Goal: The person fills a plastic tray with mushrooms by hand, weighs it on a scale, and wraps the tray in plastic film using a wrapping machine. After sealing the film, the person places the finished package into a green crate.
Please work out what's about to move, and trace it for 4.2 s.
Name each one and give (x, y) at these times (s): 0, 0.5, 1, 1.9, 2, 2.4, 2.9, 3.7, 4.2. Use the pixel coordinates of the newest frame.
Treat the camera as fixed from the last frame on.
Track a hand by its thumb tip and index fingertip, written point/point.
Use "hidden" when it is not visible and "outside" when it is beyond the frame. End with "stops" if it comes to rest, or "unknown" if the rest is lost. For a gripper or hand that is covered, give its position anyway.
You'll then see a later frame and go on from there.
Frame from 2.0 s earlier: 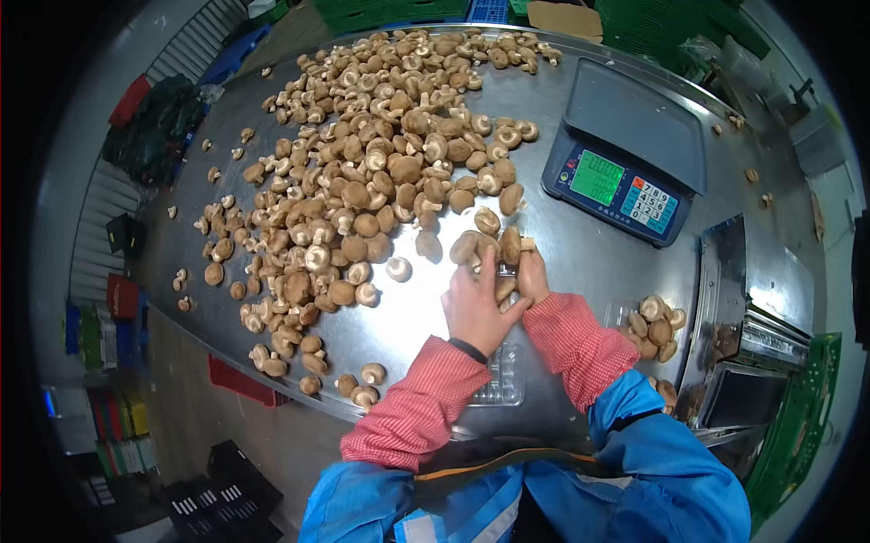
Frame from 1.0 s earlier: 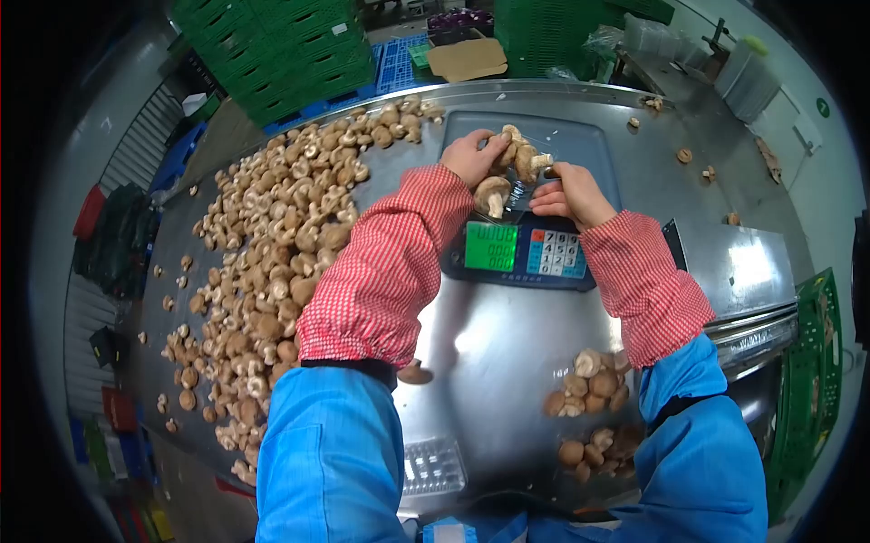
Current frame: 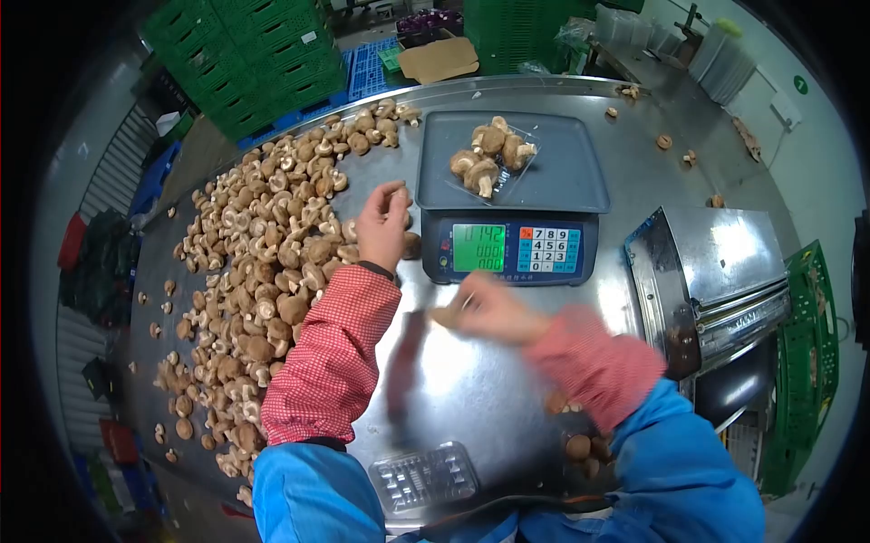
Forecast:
clear plastic mushroom tray: (492, 160) (492, 160) (486, 158) (553, 315) stops
clear plastic mushroom tray: (424, 479) (424, 479) (424, 479) (424, 479) (424, 479) (424, 479) (423, 479) (386, 429) (337, 340)
small brown mushroom: (446, 316) (530, 135) hidden hidden hidden hidden hidden hidden hidden
left hand: (404, 192)/(402, 184) (508, 183)/(474, 128) (459, 195)/(441, 195) (506, 341)/(501, 339) (503, 341)/(498, 339) (438, 353)/(435, 340) (330, 469)/(330, 465) (343, 465)/(323, 448) (340, 406)/(275, 372)
right hand: (453, 322)/(454, 306) (532, 134)/(541, 133) (533, 144)/(528, 141) (605, 318)/(602, 313) (604, 318)/(600, 314) (544, 388)/(541, 385) (432, 508)/(435, 503) (401, 411)/(399, 397) (349, 321)/(345, 314)

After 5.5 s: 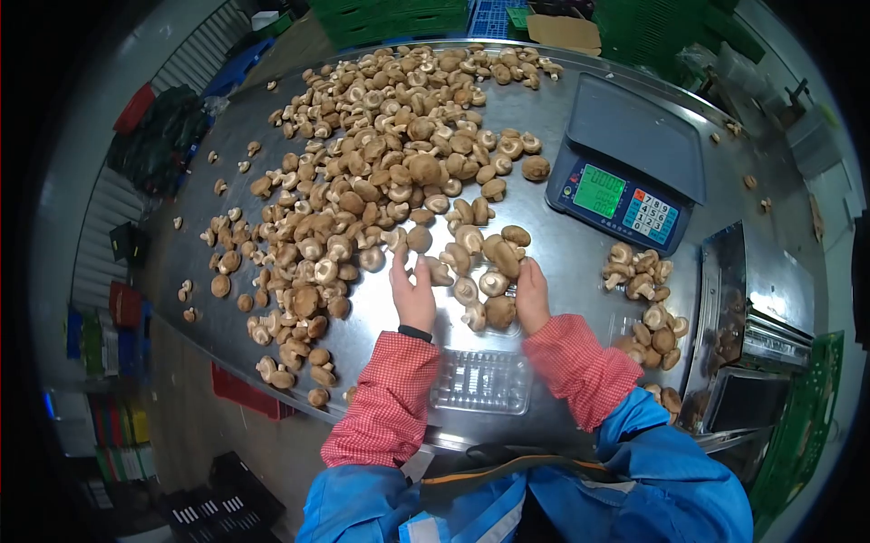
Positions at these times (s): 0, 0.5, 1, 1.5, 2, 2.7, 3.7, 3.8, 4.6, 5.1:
clear plastic mushroom tray: (487, 276) (514, 254) (628, 134) (639, 124) (627, 124) (580, 259) (548, 324) stops
left hand: (422, 258)/(400, 243) (503, 225)/(479, 207) (631, 109)/(621, 90) (588, 79)/(580, 78) (602, 138)/(584, 134) (519, 265)/(512, 260) (406, 361)/(409, 354) (406, 363)/(409, 355) (406, 372)/(408, 365) (419, 370)/(428, 361)
right hand: (523, 259)/(511, 261) (555, 231)/(536, 240) (668, 129)/(648, 146) (692, 143)/(685, 151) (659, 127)/(659, 131) (623, 267)/(620, 268) (486, 419)/(489, 415) (486, 414)/(490, 411) (489, 418)/(492, 416) (469, 371)/(472, 340)

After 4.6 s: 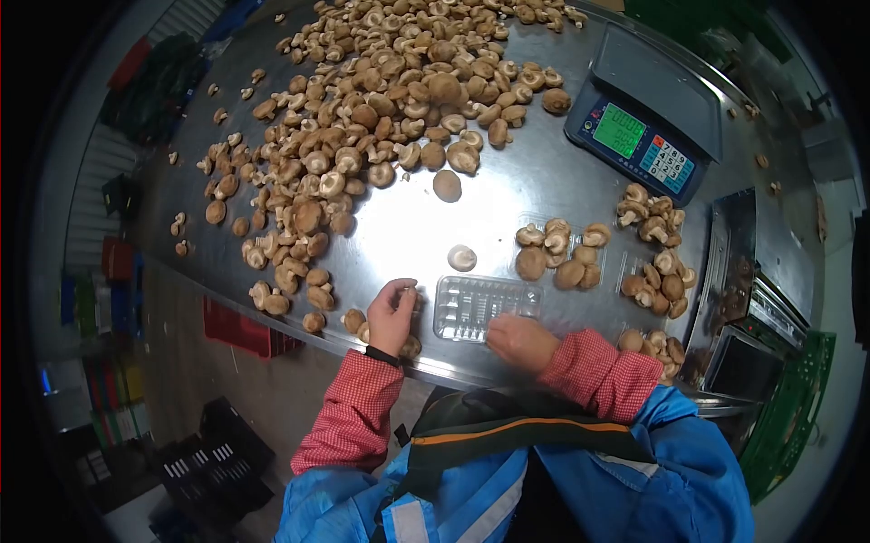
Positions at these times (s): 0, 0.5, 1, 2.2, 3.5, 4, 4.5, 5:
clear plastic mushroom tray: (487, 310) (475, 305) (523, 145) (565, 133) (648, 75) stops
large round brown mushroom: hidden hidden hidden hidden (630, 61) (630, 61) (628, 60) (681, 56)
left hand: (412, 291)/(415, 284) (432, 282)/(441, 274) (454, 187)/(416, 126) (551, 109)/(533, 107) (510, 48)/(514, 57) (608, 76)/(602, 60) (628, 67)/(629, 44) (677, 66)/(685, 42)
right hand: (498, 345)/(501, 343) (490, 280)/(496, 246) (552, 117)/(552, 113) (612, 115)/(590, 113) (474, 167)/(479, 151) (680, 63)/(692, 56) (695, 59)/(694, 55) (681, 80)/(680, 80)

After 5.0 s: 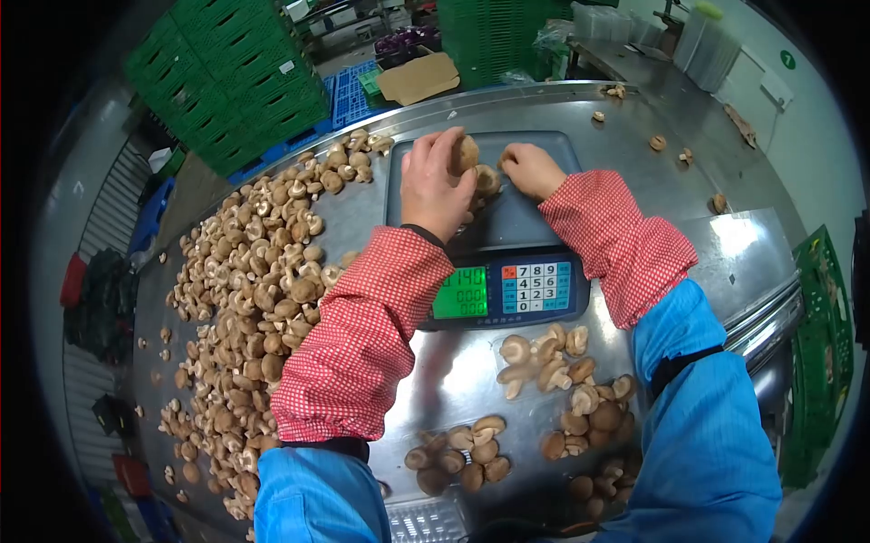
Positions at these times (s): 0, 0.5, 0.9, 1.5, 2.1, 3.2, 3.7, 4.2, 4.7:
clear plastic mushroom tray: (473, 183) (462, 186) (453, 195) (457, 194) (500, 205) (488, 211) stops
large round brown mushroom: (462, 153) (464, 151) (474, 169) (474, 169) (525, 180) (495, 210) hidden hidden hidden
brown mushroom: hidden hidden hidden hidden hidden hidden (342, 289) (380, 253) (487, 172)
left hand: (467, 172)/(456, 128) (458, 204)/(423, 162) (403, 193)/(371, 174) (415, 231)/(402, 230) (442, 228)/(433, 218) (343, 244)/(345, 239) (318, 418)/(322, 415) (365, 328)/(358, 311) (449, 232)/(432, 216)
right hand: (501, 162)/(502, 159) (455, 132)/(458, 130) (494, 136)/(489, 133) (509, 179)/(512, 182) (566, 192)/(560, 195) (489, 238)/(486, 232) (344, 307)/(344, 295) (375, 245)/(387, 238) (475, 167)/(490, 165)

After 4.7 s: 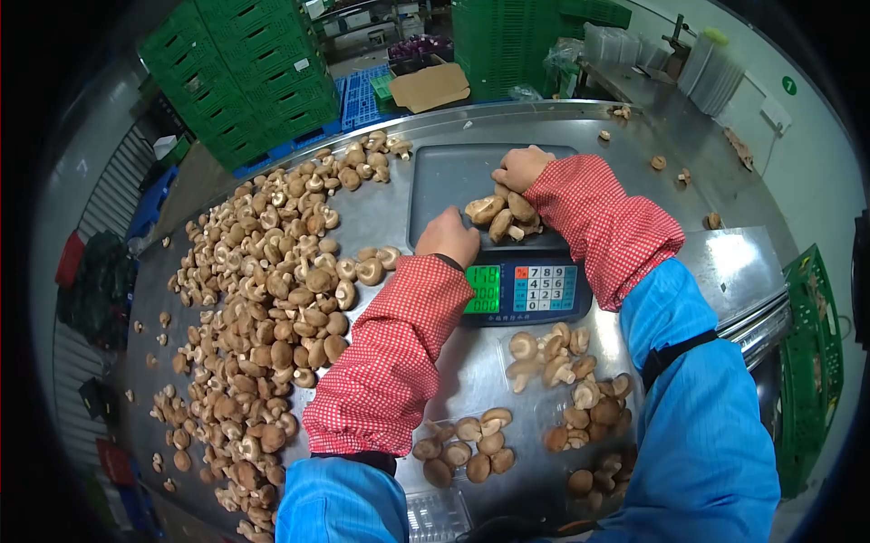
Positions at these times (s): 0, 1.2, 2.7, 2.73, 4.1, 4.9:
clear plastic mushroom tray: (507, 213) (724, 280) stops
clear plastic mushroom tray: (432, 517) (432, 517) (432, 517) (432, 517) (344, 521) (343, 424)
left hand: (471, 231)/(454, 216) (689, 294)/(679, 278) (348, 537)/(349, 532) (349, 538)/(349, 532) (283, 536)/(273, 522) (281, 508)/(231, 476)
right hand: (496, 174)/(509, 173) (742, 278)/(739, 281) outside outside (303, 508)/(303, 494) (318, 423)/(313, 411)

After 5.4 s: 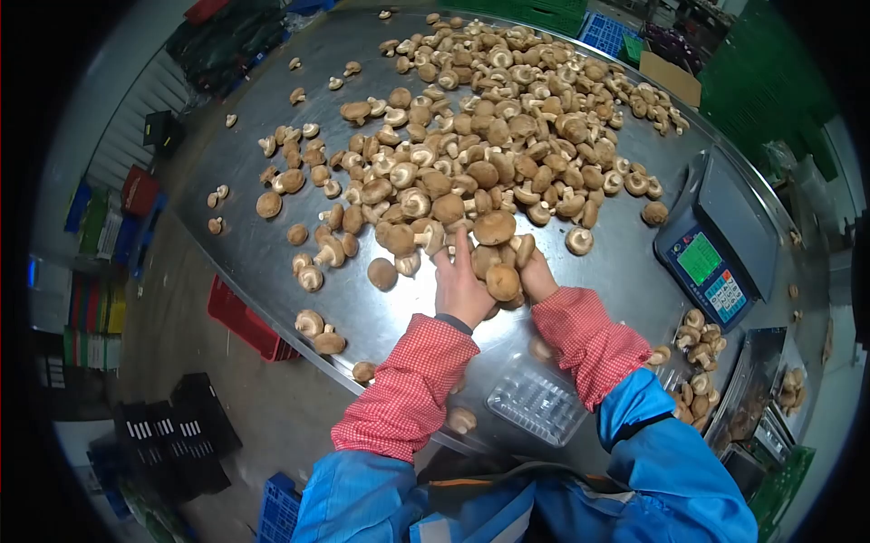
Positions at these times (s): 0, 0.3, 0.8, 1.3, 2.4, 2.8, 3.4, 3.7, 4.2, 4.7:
clear plastic mushroom tray: (500, 265) (511, 274) (547, 280) (507, 295) (469, 295) (497, 301) (666, 276) (732, 235) (742, 219) (742, 219)
large mushroom with white stem: hidden hidden (516, 229) (516, 229) (506, 225) (521, 277) (690, 260) (755, 224) (758, 218) (765, 216)
left hand: (503, 283)/(459, 227) (494, 311)/(451, 243) (515, 288)/(502, 255) (506, 267)/(483, 242) (450, 273)/(442, 250) (489, 262)/(492, 240) (685, 239)/(692, 230) (756, 203)/(743, 194) (750, 177)/(739, 171) (727, 200)/(731, 182)
right hand: (513, 244)/(504, 239) (548, 254)/(534, 256) (584, 267)/(571, 268) (564, 256)/(567, 248) (518, 228)/(526, 219) (535, 299)/(547, 283) (720, 267)/(707, 264) (767, 247)/(760, 240) (776, 243)/(769, 245) (778, 219)/(776, 220)

